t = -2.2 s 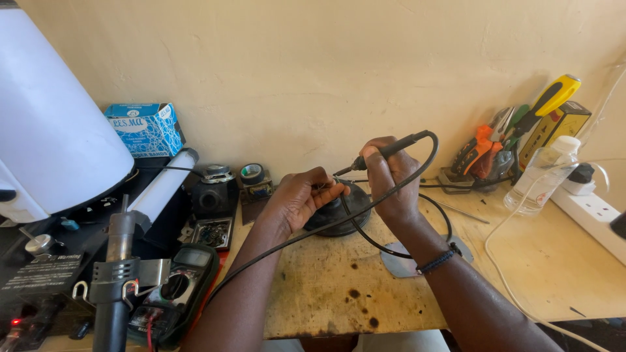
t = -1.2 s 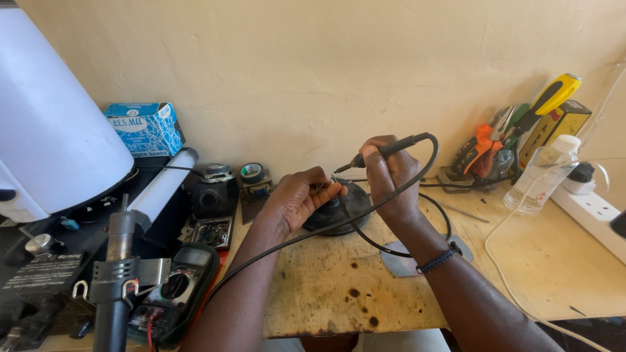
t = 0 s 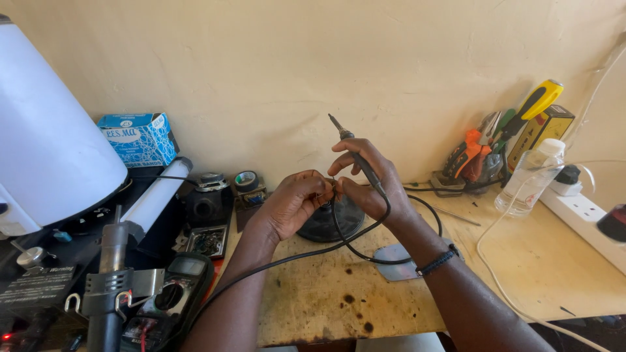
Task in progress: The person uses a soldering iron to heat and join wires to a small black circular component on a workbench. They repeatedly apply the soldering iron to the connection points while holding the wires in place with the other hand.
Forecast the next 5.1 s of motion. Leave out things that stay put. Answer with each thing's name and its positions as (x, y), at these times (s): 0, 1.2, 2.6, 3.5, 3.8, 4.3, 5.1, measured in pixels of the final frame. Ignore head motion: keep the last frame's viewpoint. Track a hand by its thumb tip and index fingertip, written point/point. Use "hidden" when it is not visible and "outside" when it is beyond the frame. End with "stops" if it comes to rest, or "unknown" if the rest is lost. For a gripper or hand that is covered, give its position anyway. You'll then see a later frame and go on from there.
black soldering iron: (358, 157) (351, 169) (374, 164) (365, 169) (370, 167) stops
black power cord with stripped wires: (374, 260) (372, 255) (366, 243) stops
left hand: (327, 184)/(328, 185) (322, 174)/(328, 177) (304, 170)/(309, 176) (313, 171)/(314, 176) (314, 172)/(319, 175) (326, 176)/(323, 179) (326, 180)/(324, 180)
right hand: (340, 178)/(335, 146) (336, 182)/(331, 149) (384, 135)/(359, 156) (356, 148)/(345, 164) (358, 148)/(352, 161) (363, 145)/(356, 160) (364, 145)/(353, 165)

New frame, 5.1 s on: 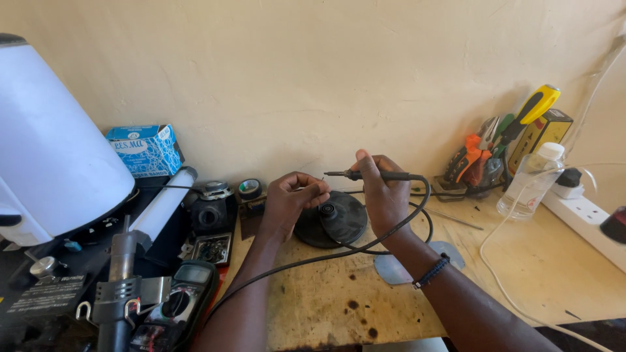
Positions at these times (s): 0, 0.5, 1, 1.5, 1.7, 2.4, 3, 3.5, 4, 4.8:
black soldering iron: (371, 175) (369, 176) (364, 176) (360, 176) (360, 177) (357, 179) stops
left hand: (327, 185)/(324, 186) (323, 183)/(321, 182) (313, 179)/(312, 180) (310, 177)/(311, 180) (309, 176)/(311, 180) (306, 175)/(309, 177) stops
right hand: (362, 151)/(353, 171) (360, 150)/(350, 171) (356, 153)/(346, 171) (354, 156)/(343, 170) (354, 156)/(343, 170) (352, 159)/(339, 173) stops

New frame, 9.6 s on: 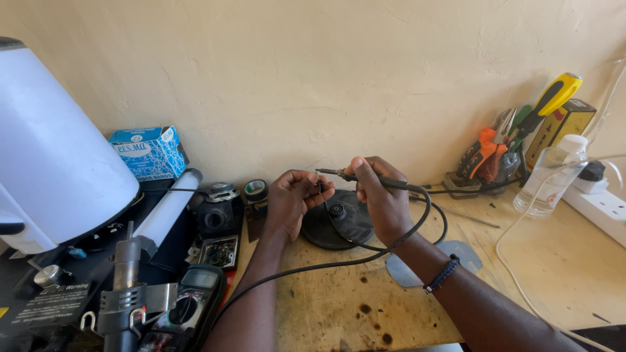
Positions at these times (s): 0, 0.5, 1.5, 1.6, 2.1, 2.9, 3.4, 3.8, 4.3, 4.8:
right hand: (360, 160)/(346, 173) (358, 161)/(344, 173) (353, 161)/(341, 175) (353, 161)/(341, 174) (350, 161)/(341, 175) (347, 162)/(339, 176) (347, 164)/(337, 175) (344, 166)/(337, 175) stops

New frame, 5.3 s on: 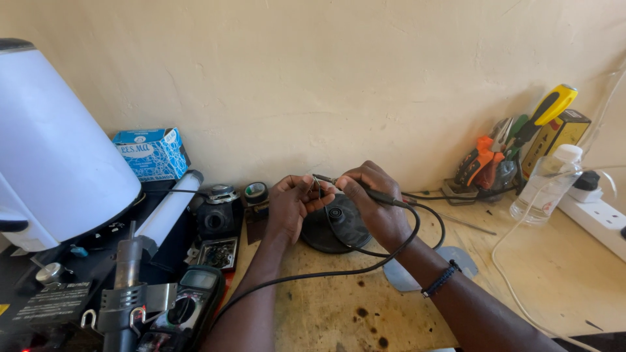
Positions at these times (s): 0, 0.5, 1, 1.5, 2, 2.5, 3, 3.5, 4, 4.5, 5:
black soldering iron: (362, 191) (362, 190) (364, 189) (364, 189) (365, 189) (365, 188) (367, 187) (367, 188) (380, 174) (363, 162) (224, 211)
black power cord with stripped wires: (372, 253) (372, 254) (372, 253) (373, 253) (373, 253) (372, 253) (373, 253) (373, 253) (374, 258) (374, 267) (384, 270)
right hand: (342, 173)/(334, 180) (342, 173)/(336, 180) (344, 170)/(335, 178) (346, 170)/(338, 179) (345, 171)/(338, 179) (345, 170)/(338, 179) (347, 169)/(340, 178) (348, 169)/(340, 178) (371, 155)/(359, 165) (342, 161)/(345, 156) (205, 222)/(206, 215)

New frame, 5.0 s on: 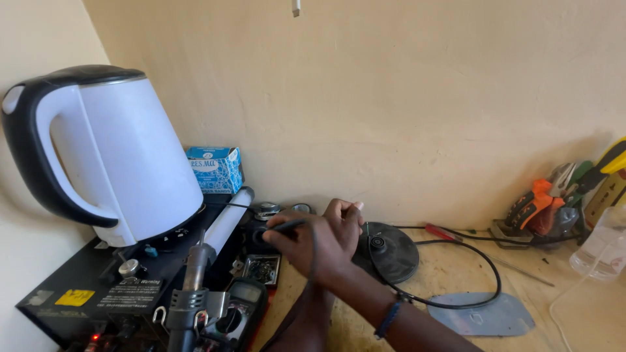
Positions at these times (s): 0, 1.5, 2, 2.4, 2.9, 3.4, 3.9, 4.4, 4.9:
black soldering iron: (284, 226) (272, 239) stops
black power cord with stripped wires: (430, 304) (429, 301) (430, 303) (435, 290) (436, 293) (439, 297) (441, 298) (436, 293) (438, 299)
left hand: (355, 203)/(360, 214) (362, 236)/(363, 235) (389, 233)/(382, 230) (387, 205)/(380, 200) (396, 207)/(389, 201) (391, 211)/(390, 213) (399, 214)/(398, 214) (393, 206)/(391, 200) (396, 211)/(389, 207)
right hand: (265, 234)/(266, 228) (397, 226)/(386, 224) (395, 223)/(385, 216) (397, 207)/(392, 197) (392, 202)/(390, 200) (406, 195)/(401, 185) (399, 197)/(393, 189) stops

